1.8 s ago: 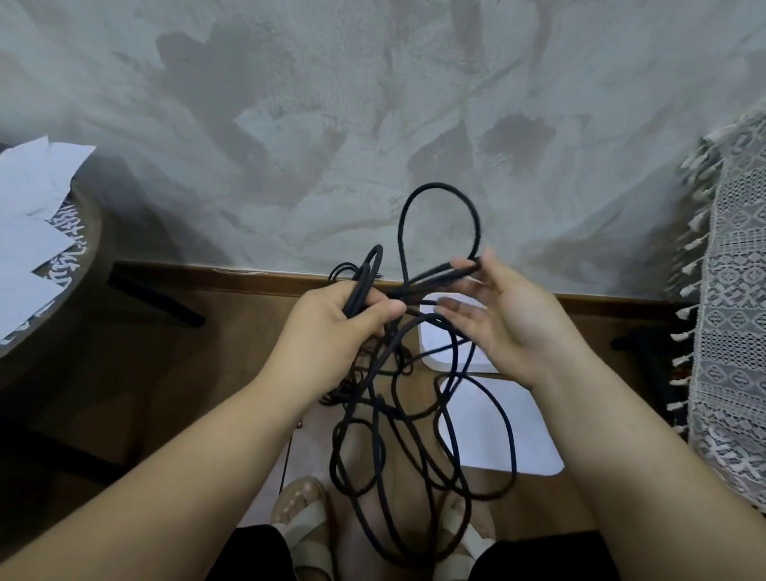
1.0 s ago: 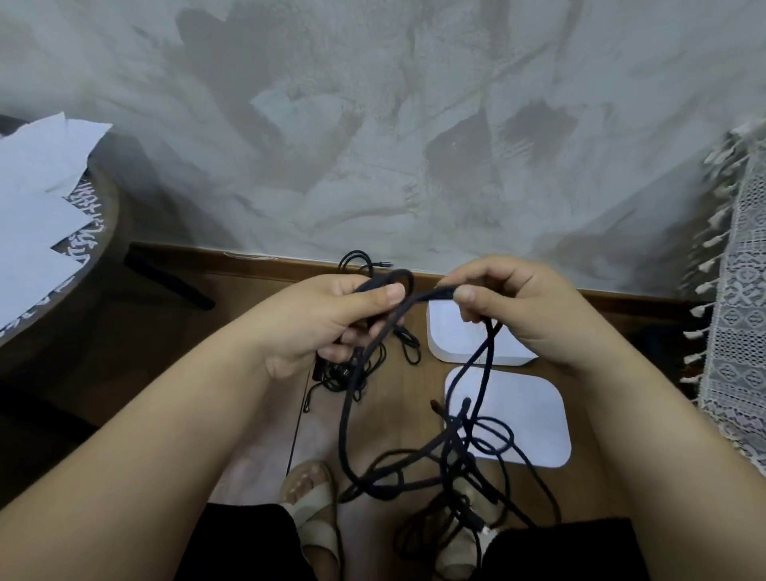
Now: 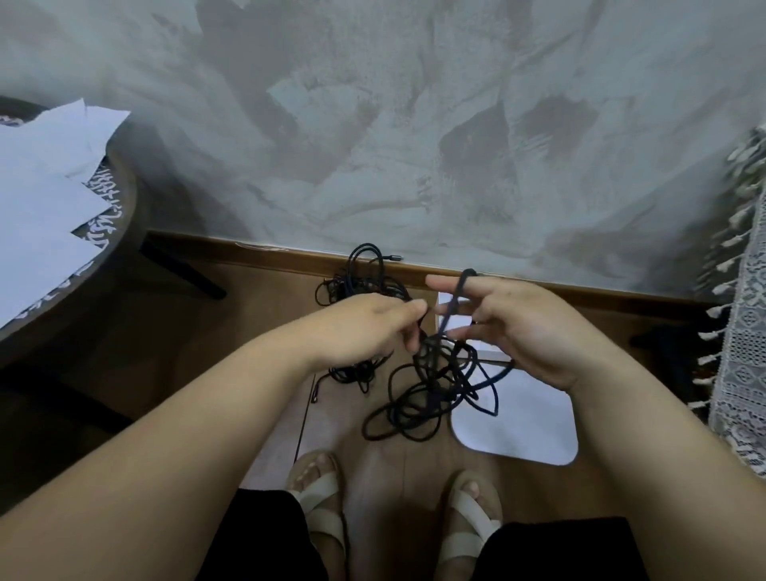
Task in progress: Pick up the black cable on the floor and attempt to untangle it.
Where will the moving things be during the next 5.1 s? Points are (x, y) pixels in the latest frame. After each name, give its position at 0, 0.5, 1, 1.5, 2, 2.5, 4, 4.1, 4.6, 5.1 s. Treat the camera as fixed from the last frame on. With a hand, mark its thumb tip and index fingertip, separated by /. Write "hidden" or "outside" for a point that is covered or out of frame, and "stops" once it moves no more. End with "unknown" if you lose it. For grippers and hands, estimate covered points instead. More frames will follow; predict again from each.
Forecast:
long thick black cable: (433, 371) (435, 355) (465, 369) (452, 342) (434, 307) (453, 388) (424, 387) (421, 394) (402, 358) (405, 339)
left hand: (428, 292)/(417, 347) (403, 260)/(415, 289) (387, 222)/(393, 252) (434, 210)/(431, 255) (316, 174)/(346, 196) (438, 254)/(418, 283) (391, 232)/(390, 260) (416, 270)/(404, 285) (404, 258)/(398, 288) (361, 232)/(356, 263)
right hand: (468, 311)/(426, 285) (450, 300)/(461, 321) (455, 286)/(455, 306) (476, 235)/(443, 246) (439, 323)/(450, 346) (409, 316)/(424, 301) (379, 342)/(389, 357) (390, 332)/(397, 347) (434, 341)/(451, 346) (459, 302)/(447, 307)

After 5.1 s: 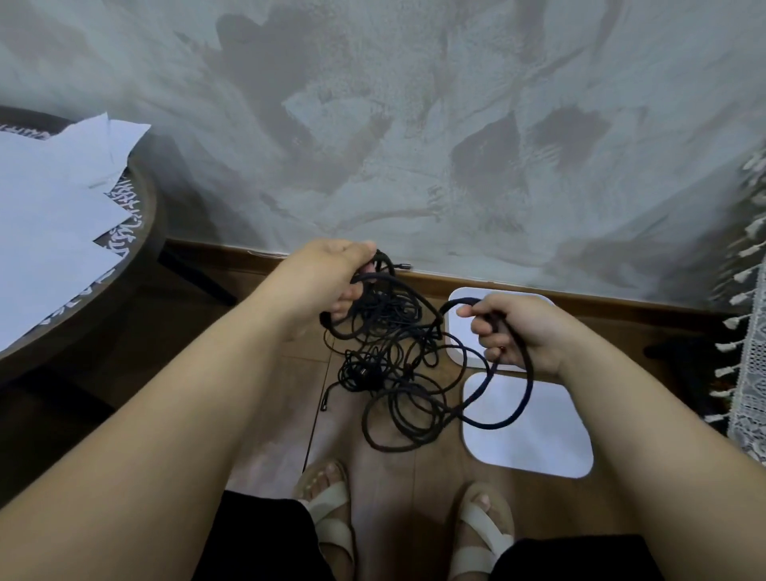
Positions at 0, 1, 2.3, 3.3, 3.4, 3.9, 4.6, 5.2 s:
long thick black cable: (419, 347) (429, 366) (445, 367) (454, 350) (448, 346) (411, 280) (447, 417) (431, 332)
left hand: (377, 241)/(372, 272) (488, 300)/(454, 348) (474, 284)/(458, 271) (451, 234)/(436, 280) (443, 226)/(423, 269) (348, 177)/(367, 220) (453, 272)/(440, 294) (455, 287)/(432, 283)
right hand: (473, 311)/(461, 316) (455, 328)/(422, 319) (452, 292)/(433, 278) (458, 248)/(461, 281) (457, 240)/(446, 276) (446, 339)/(435, 361) (430, 329)/(470, 320) (449, 335)/(446, 330)

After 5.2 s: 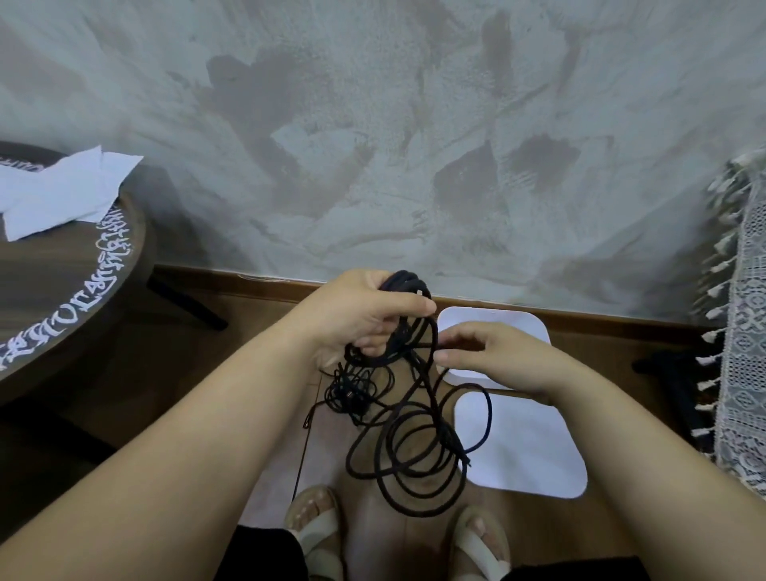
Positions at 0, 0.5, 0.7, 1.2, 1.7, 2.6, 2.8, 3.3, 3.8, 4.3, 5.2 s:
long thick black cable: (409, 353) (415, 346) (416, 338) (395, 330) (402, 345) (424, 370) (421, 369) (419, 371) (431, 344) (437, 382) (446, 392)
left hand: (432, 309)/(410, 306) (415, 317)/(389, 330) (434, 310)/(415, 330) (396, 269)/(380, 291) (396, 318)/(375, 323) (428, 331)/(407, 368) (418, 334)/(401, 355) (411, 310)/(417, 317) (374, 303)/(388, 316) (392, 244)/(392, 237) (449, 278)/(446, 313)
right hand: (429, 356)/(427, 351) (456, 302)/(449, 301) (452, 298)/(465, 301) (395, 377)/(393, 376) (421, 340)/(402, 334) (415, 340)/(413, 322) (412, 372)/(405, 344) (404, 346)/(417, 355) (470, 296)/(485, 323) (440, 304)/(443, 330) (466, 243)/(432, 286)

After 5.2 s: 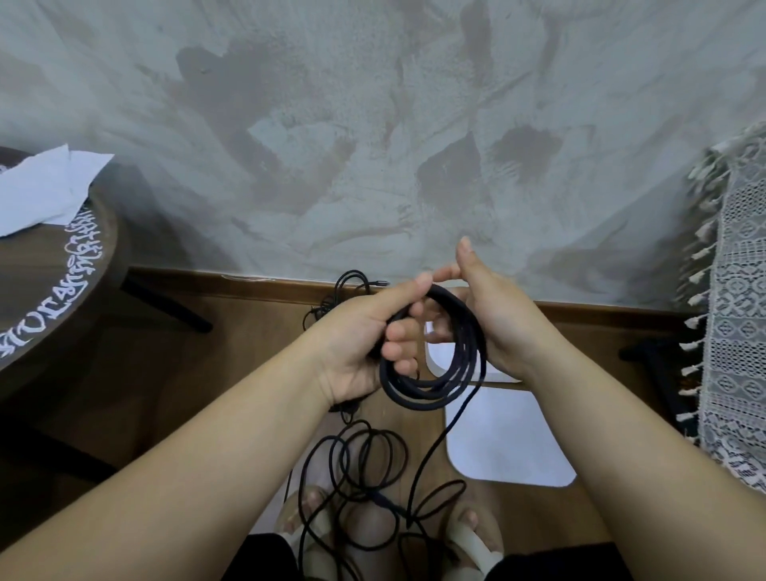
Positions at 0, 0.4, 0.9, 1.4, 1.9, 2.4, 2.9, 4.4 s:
long thick black cable: (431, 389) (405, 358) (407, 356) (381, 299) (338, 308) (400, 361) (403, 359) (346, 319)
left hand: (431, 273)/(427, 309) (375, 234)/(389, 280) (402, 252)/(419, 290) (321, 200)/(325, 230) (347, 236)/(351, 264) (436, 282)/(413, 325) (411, 255)/(388, 282) (333, 215)/(335, 249)
right hand: (448, 237)/(416, 281) (421, 288)/(400, 304) (429, 267)/(412, 290) (407, 377)/(409, 384) (364, 397)/(392, 407) (407, 321)/(443, 295) (412, 292)/(466, 209) (384, 352)/(375, 350)

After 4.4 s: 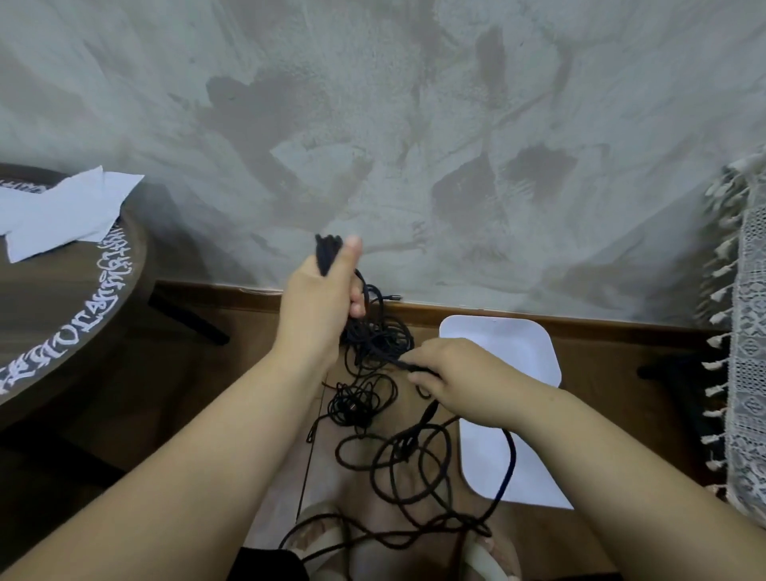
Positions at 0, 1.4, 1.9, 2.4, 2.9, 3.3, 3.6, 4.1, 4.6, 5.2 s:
long thick black cable: (365, 335) (396, 302) (377, 301) (420, 339) (394, 343) (400, 322) (409, 306) (439, 340) (417, 329) (352, 283)
left hand: (354, 235)/(355, 268) (400, 248)/(377, 282) (385, 250)/(352, 278) (402, 354)/(364, 353) (408, 363)/(371, 348) (366, 321)/(326, 311) (396, 304)/(349, 314) (454, 297)/(425, 327) (395, 228)/(387, 273) (339, 228)/(335, 263)
right hand: (402, 368)/(392, 367) (433, 333)/(415, 335) (438, 337)/(448, 355) (494, 271)/(487, 289) (495, 280)/(478, 297) (516, 298)/(502, 309) (500, 304)/(495, 313) (474, 317)/(473, 316) (375, 383)/(372, 390) (470, 287)/(464, 310)

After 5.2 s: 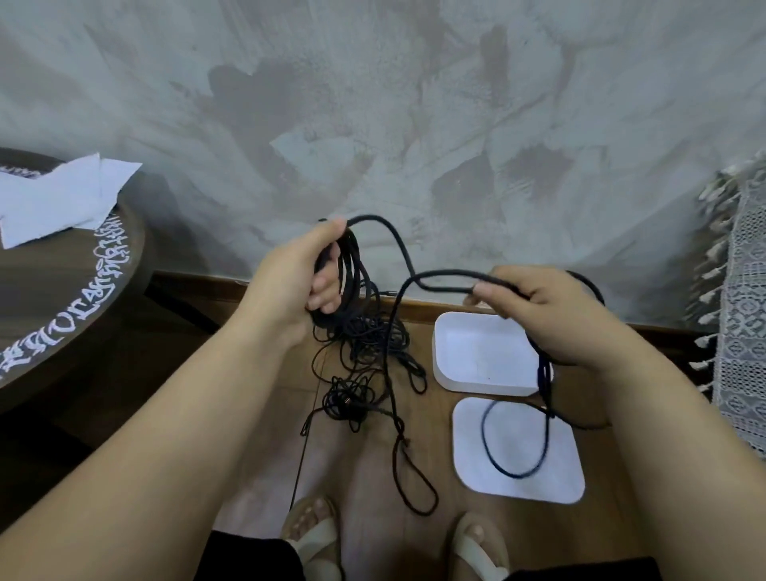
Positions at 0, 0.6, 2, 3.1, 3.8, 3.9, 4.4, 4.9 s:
long thick black cable: (353, 276) (343, 307) (410, 348) (369, 315) (413, 352) (414, 358) (433, 361) (451, 358)
left hand: (341, 220)/(337, 255) (332, 239)/(326, 269) (384, 260)/(376, 311) (357, 241)/(367, 293) (444, 301)/(434, 355) (447, 313)/(422, 371) (456, 330)/(426, 369) (400, 362)/(414, 383)
right hand: (470, 282)/(464, 305) (499, 284)/(489, 280) (464, 306)/(449, 320) (466, 319)/(449, 318) (418, 321)/(396, 298) (414, 325)/(394, 304) (427, 363)/(442, 351) (466, 305)/(482, 311)

